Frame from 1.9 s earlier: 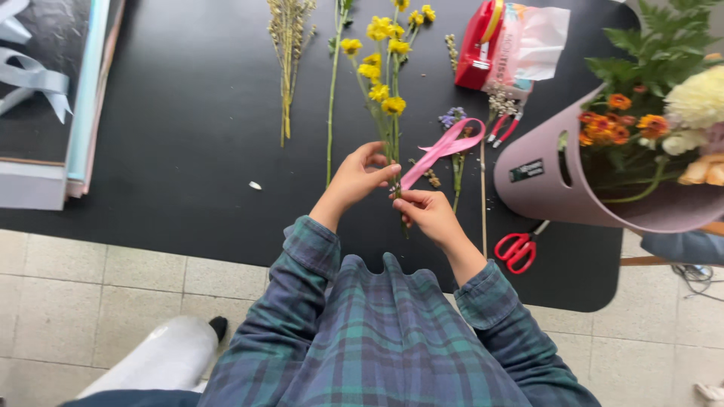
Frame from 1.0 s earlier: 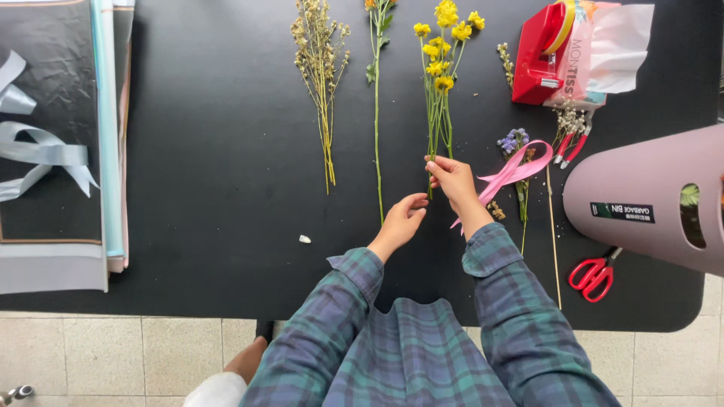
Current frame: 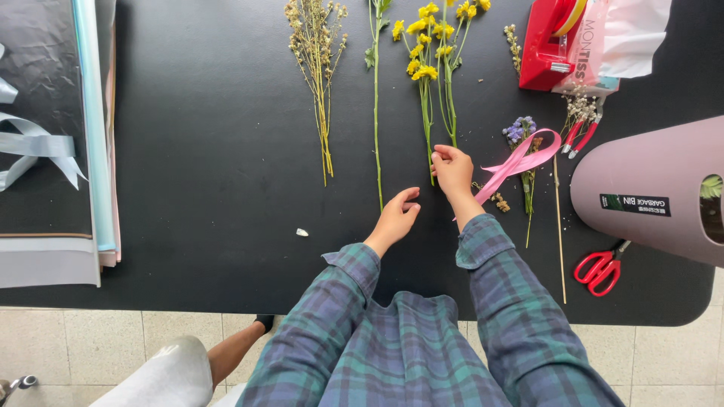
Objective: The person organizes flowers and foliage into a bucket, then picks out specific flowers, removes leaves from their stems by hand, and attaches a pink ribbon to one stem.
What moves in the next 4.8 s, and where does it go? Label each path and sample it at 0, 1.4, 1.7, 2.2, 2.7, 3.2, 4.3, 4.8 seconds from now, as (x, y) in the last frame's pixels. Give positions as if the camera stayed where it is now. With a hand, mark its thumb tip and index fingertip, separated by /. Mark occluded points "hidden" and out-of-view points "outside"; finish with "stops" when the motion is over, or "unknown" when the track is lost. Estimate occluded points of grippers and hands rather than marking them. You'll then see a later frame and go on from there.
left hand: (417, 206)/(418, 188) (425, 214)/(427, 198) (442, 210)/(443, 196) (626, 267)/(632, 239) (695, 286)/outside (674, 273)/(720, 253) (672, 277)/(719, 258) (665, 274)/(710, 255)
right hand: (434, 156)/(436, 147) (466, 211)/(467, 196) (492, 212)/(493, 196) outside/(723, 273) (721, 234)/(709, 213) (687, 216)/(676, 186) (712, 206)/(720, 190) (693, 208)/(693, 187)

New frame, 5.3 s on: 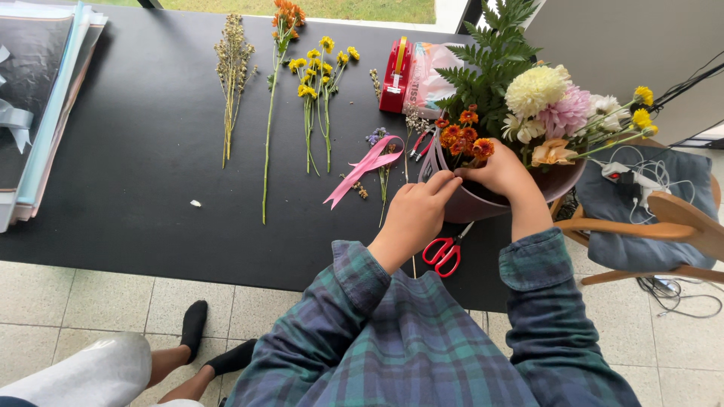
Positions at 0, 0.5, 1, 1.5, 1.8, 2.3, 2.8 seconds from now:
left hand: (439, 203)/(457, 180) (438, 203)/(456, 181) (438, 204)/(459, 181) (431, 201)/(461, 185) (431, 208)/(463, 186) (434, 207)/(462, 190) (440, 210)/(466, 195)
right hand: (447, 172)/(471, 149) (450, 176)/(461, 162) (459, 176)/(469, 166) (474, 178)/(485, 160) (471, 196)/(470, 181) (475, 200)/(471, 202) (481, 202)/(478, 205)

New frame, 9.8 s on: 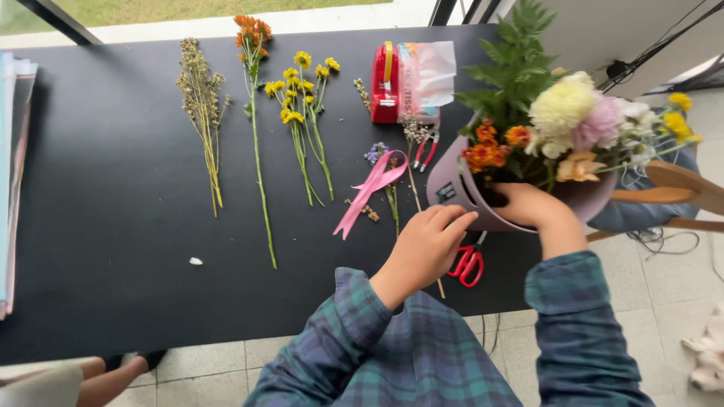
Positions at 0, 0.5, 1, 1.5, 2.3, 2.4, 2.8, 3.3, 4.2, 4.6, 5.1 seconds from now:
orange flower stem with sparse blooms and buds: (515, 158) (495, 150) (498, 170) (580, 152) (397, 143) (399, 145) (415, 140) (408, 150) (410, 138) (410, 143) (420, 147)
left hand: (459, 229)/(471, 213) (462, 228)/(487, 206) (464, 220)/(482, 202) (505, 202)/(503, 171) (453, 161)/(455, 155) (451, 163)/(454, 156) (470, 178)/(457, 146) (472, 173)/(466, 157) (487, 180)/(481, 159) (484, 176)/(484, 165) (489, 182)/(491, 170)
right hand: (486, 212)/(487, 193) (471, 198)/(475, 176) (479, 184)/(484, 174) (550, 170)/(554, 180) (522, 219)/(531, 182) (519, 219)/(530, 181) (525, 199)/(524, 192) (520, 206)/(543, 183) (529, 203)/(527, 197) (514, 215)/(529, 185) (520, 201)/(520, 191)

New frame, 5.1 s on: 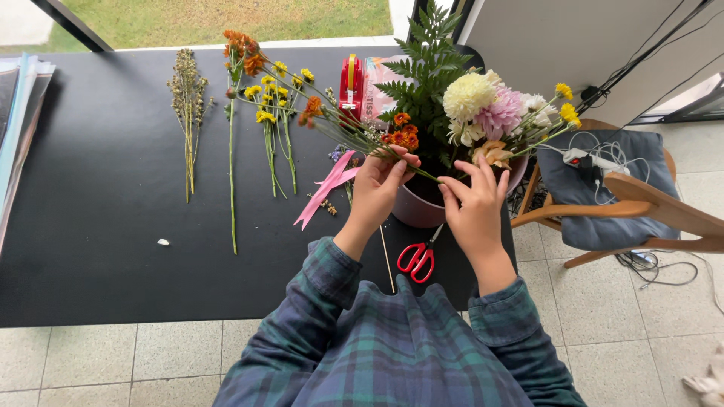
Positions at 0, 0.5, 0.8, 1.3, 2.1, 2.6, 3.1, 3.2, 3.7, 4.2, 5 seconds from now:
orange flower stem with sparse blooms and buds: (348, 131) (338, 155) (339, 152) (324, 129) (238, 136) (237, 119) (245, 123) (245, 122) (229, 117) stops
orange flower stem with clustered blooms: (405, 145) (405, 145) (405, 145) (405, 145) (405, 145) (405, 145) (405, 145) (405, 145) (405, 145) (405, 145) (390, 157)
left hand: (404, 161)/(406, 152) (408, 155)/(407, 145) (405, 153)/(406, 143) (383, 155)/(370, 131) (233, 158)/(236, 151) (208, 216)/(210, 209) (203, 214)/(208, 208) (205, 212)/(211, 206) (230, 196)/(238, 189) (327, 181)/(335, 170) (379, 164)/(387, 154)
right hand: (441, 185)/(443, 177) (440, 184)/(456, 161) (440, 187)/(448, 161) (415, 194)/(414, 190) (247, 203)/(247, 198) (240, 178)/(243, 176) (248, 182)/(255, 179) (249, 182)/(258, 177) (249, 176)/(252, 164) (331, 171)/(327, 157) (387, 186)/(397, 159)

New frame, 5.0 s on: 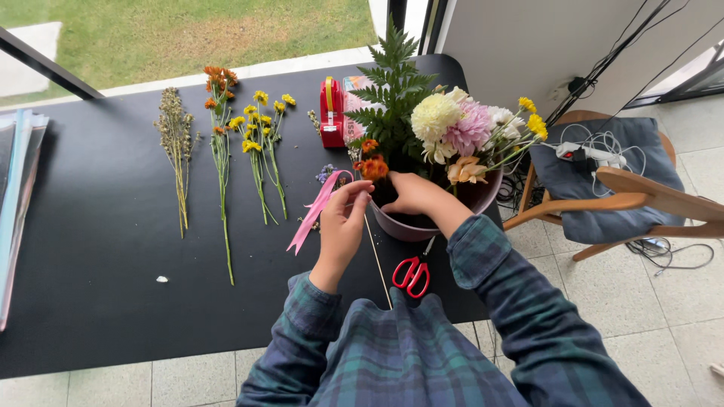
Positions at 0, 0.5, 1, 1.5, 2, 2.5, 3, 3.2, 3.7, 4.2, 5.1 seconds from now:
orange flower stem with clustered blooms: (379, 180) (395, 184) (417, 171) (347, 171) (317, 178) (320, 170) (327, 172) (329, 177) (330, 183) (331, 184) (326, 179)
left hand: (365, 193)/(372, 183) (354, 193)/(361, 183) (396, 202)/(391, 160) (384, 178)/(381, 171) (340, 174)/(339, 169) (343, 176)/(331, 155) (383, 180)/(377, 172) (377, 179)/(372, 174) (373, 185)/(367, 171) (384, 182)/(371, 168) (369, 177)/(372, 172)
right hand: (378, 210)/(387, 180) (399, 194)/(405, 193) (417, 184)/(426, 189) (417, 192)/(413, 169) (419, 205)/(418, 181) (426, 197)/(420, 188) (429, 193)/(425, 187) (430, 199)/(433, 176) (429, 201)/(432, 189) (431, 194)/(431, 192) (444, 199)/(442, 195)

